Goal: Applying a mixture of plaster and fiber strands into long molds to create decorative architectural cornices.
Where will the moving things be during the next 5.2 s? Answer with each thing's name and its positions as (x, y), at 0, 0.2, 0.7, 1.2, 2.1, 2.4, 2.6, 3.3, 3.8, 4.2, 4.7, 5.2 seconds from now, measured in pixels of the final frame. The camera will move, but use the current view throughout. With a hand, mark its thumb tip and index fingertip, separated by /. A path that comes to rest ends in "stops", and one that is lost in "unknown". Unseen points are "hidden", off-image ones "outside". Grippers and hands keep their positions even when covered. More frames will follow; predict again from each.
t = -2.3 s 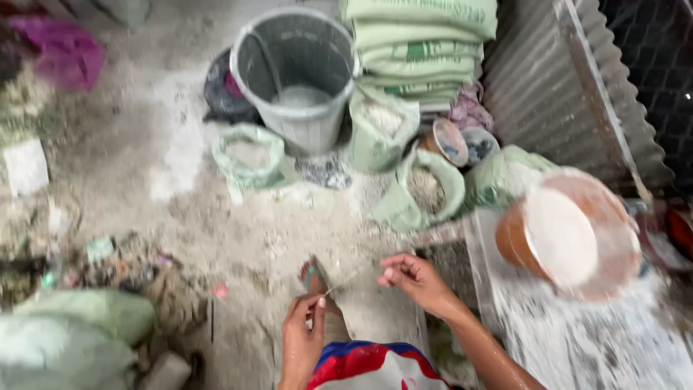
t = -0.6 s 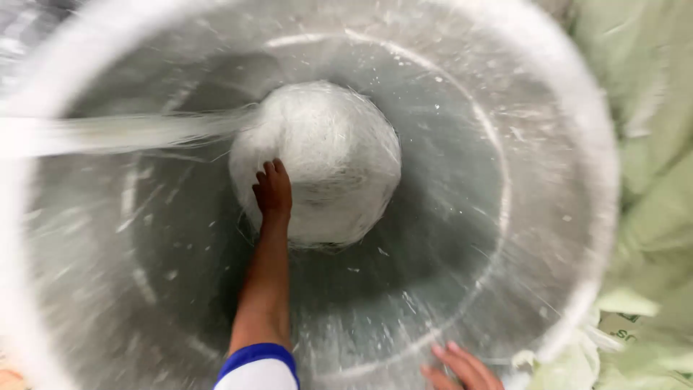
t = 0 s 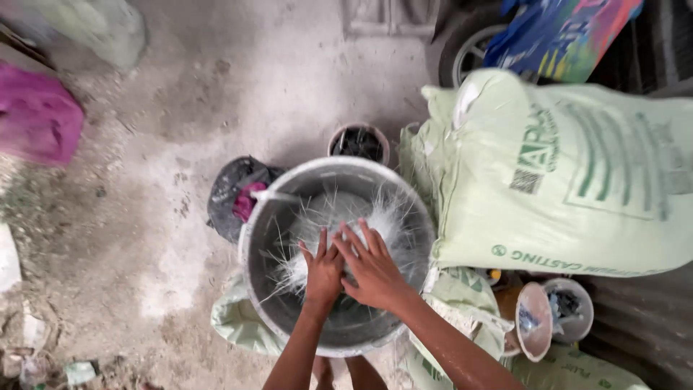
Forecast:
bundle of white fiber strands: (344, 247) (330, 257) (428, 349) outside outside outside outside outside outside outside outside outside
left hand: (340, 268)/(345, 238) (332, 283)/(337, 252) (439, 360)/(466, 359) outside outside outside outside outside outside outside outside outside
right hand: (346, 282)/(336, 240) (341, 299)/(311, 247) (407, 340)/(406, 292) outside outside outside outside outside unknown

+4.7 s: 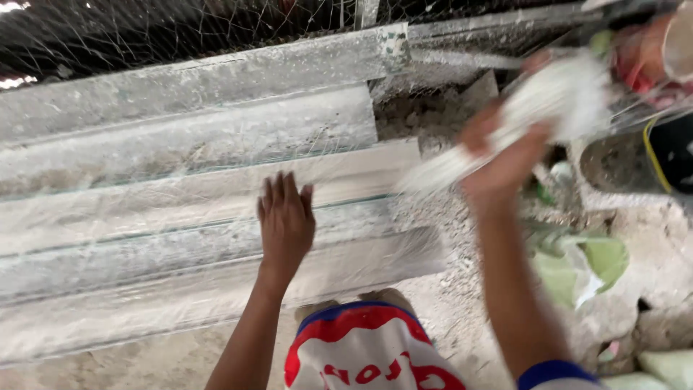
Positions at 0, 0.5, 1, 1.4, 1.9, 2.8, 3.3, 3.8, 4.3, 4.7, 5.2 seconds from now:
bundle of white fiber strands: (520, 117) (634, 97) (646, 94) (567, 148) (619, 168) (561, 177) (679, 178) (518, 158) (536, 96) (370, 146) (68, 172)
left hand: (312, 192)/(295, 177) (336, 196)/(319, 193) (353, 183)/(345, 186) (423, 195)/(422, 199) (403, 182)/(387, 157) (445, 212)/(437, 215) (365, 189)/(354, 190) (413, 179)/(397, 153) (261, 199)/(255, 206) (101, 217)/(84, 217) outside
right hand: (559, 112)/(510, 102) (691, 92)/(642, 74) outside/(677, 59) (602, 134)/(583, 97) (663, 178)/(631, 142) (610, 168)/(595, 122) outside (553, 149)/(533, 114) (597, 78)/(566, 72) (373, 119)/(363, 98) (66, 158)/(47, 126)

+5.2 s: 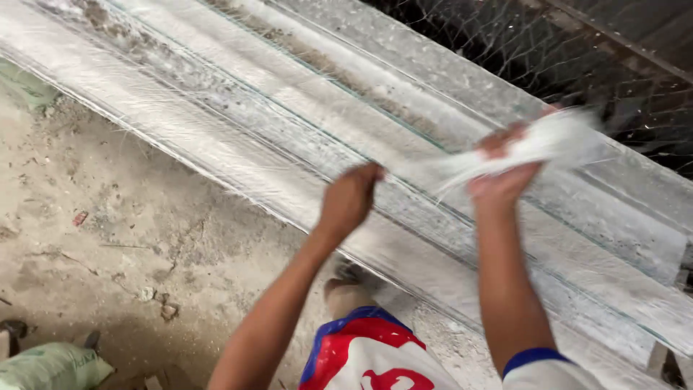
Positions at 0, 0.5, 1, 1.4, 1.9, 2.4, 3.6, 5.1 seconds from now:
bundle of white fiber strands: (520, 149) (452, 60) (55, 16) outside outside hidden hidden hidden
left hand: (377, 184)/(384, 181) (258, 56)/(245, 35) outside outside outside outside (36, 111)/(45, 110) outside
right hand: (547, 144)/(549, 114) (479, 43)/(471, 21) outside outside outside outside (70, 123)/(80, 119) (180, 45)/(185, 43)

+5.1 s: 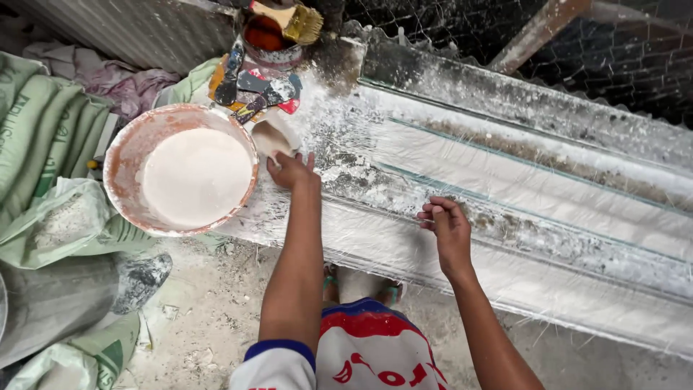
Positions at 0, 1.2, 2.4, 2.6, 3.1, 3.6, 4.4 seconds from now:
small white plastic scoop: (275, 138) (219, 191) (275, 141) (329, 140) (406, 151) (487, 168) outside
left hand: (278, 151)/(271, 155) (222, 189)/(207, 187) (241, 147)/(254, 144) (300, 140)/(308, 139) (394, 144)/(390, 134) (479, 166)/(477, 148) outside
right hand: (438, 206)/(432, 199) (377, 215)/(368, 212) (433, 232)/(425, 226) (466, 255)/(460, 248) (550, 300)/(545, 291) (622, 334)/(619, 325) outside

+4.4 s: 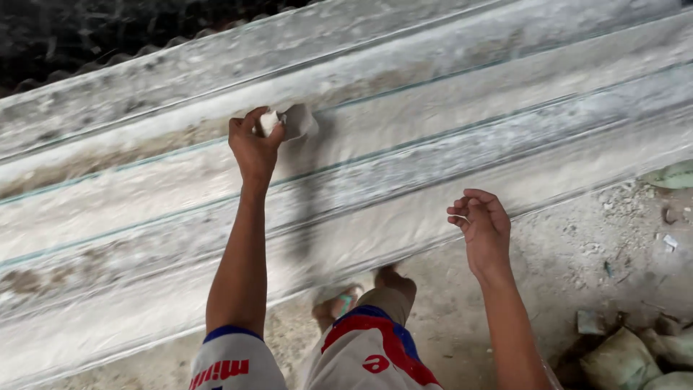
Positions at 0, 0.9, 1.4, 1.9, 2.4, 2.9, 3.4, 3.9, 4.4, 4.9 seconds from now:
small white plastic scoop: (288, 122) (494, 51) (581, 32) (414, 107) (300, 175) (190, 192) (59, 240) outside outside outside
left hand: (280, 126)/(266, 109) (494, 57)/(484, 39) (587, 34)/(567, 27) (428, 103)/(412, 100) (310, 159)/(287, 164) (179, 196)/(157, 198) (2, 251)/(1, 244) outside outside outside
right hand: (474, 202)/(467, 196) (634, 97)/(625, 92) (632, 81)/(621, 79) (590, 76)/(582, 75) (474, 127)/(466, 125) (372, 144)/(365, 142) (214, 175)/(206, 175) (79, 246)/(76, 244) (10, 298)/(5, 300) (65, 287)/(59, 286)

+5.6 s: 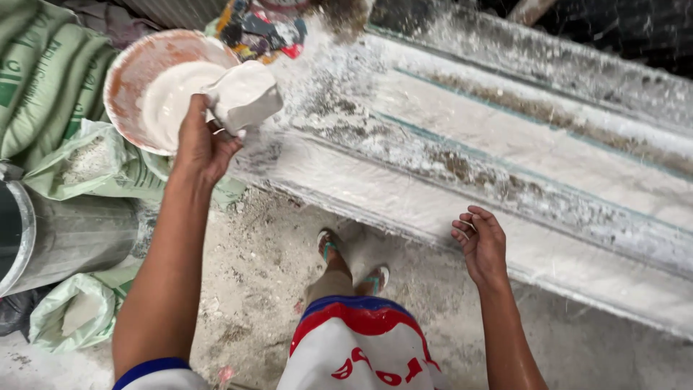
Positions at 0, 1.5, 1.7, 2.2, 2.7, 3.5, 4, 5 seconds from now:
small white plastic scoop: (245, 97) (509, 237) (570, 242) (673, 270) outside outside outside outside
left hand: (209, 101)/(224, 97) (506, 235)/(499, 215) (561, 249)/(556, 227) (661, 269)/(664, 249) outside outside outside outside
right hand: (478, 218)/(472, 210) outside outside outside outside outside outside outside

